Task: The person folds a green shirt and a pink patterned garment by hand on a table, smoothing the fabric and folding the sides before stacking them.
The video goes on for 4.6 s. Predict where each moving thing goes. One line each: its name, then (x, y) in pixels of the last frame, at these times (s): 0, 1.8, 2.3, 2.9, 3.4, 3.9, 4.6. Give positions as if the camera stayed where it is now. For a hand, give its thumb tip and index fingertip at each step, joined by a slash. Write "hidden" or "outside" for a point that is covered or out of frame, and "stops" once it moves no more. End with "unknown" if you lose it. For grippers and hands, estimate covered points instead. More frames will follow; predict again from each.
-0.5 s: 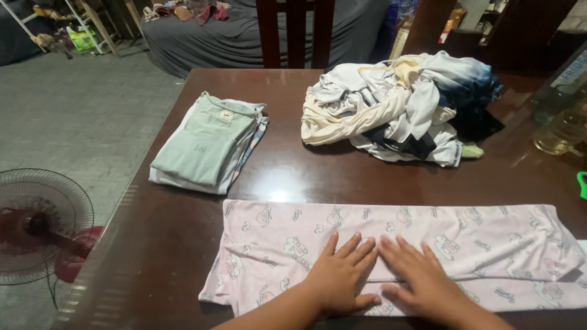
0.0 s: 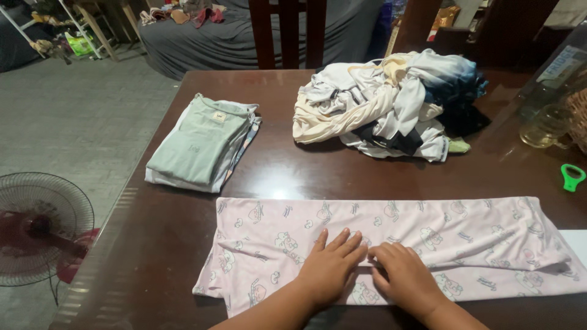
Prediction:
pink patterned garment: (390, 246) (404, 251) (397, 250) (388, 251) (388, 248) (397, 248) (411, 250)
left hand: (355, 274)/(363, 244) (362, 280)/(378, 261) (364, 281)/(378, 261) (358, 279)/(374, 260) (355, 280)/(370, 258) (364, 269)/(367, 246) (254, 224)/(254, 213)

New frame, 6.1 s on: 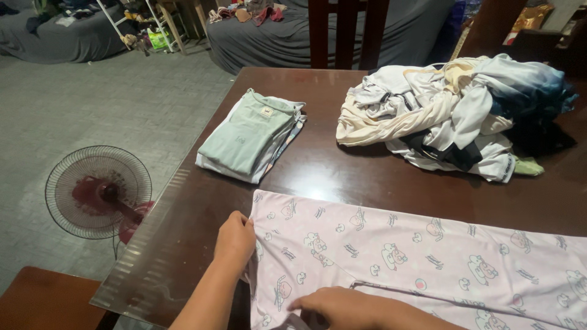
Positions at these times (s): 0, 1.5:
left hand: (250, 220)/(245, 225) (288, 242)/(297, 237)
right hand: outside/(291, 314) (318, 326)/(312, 326)

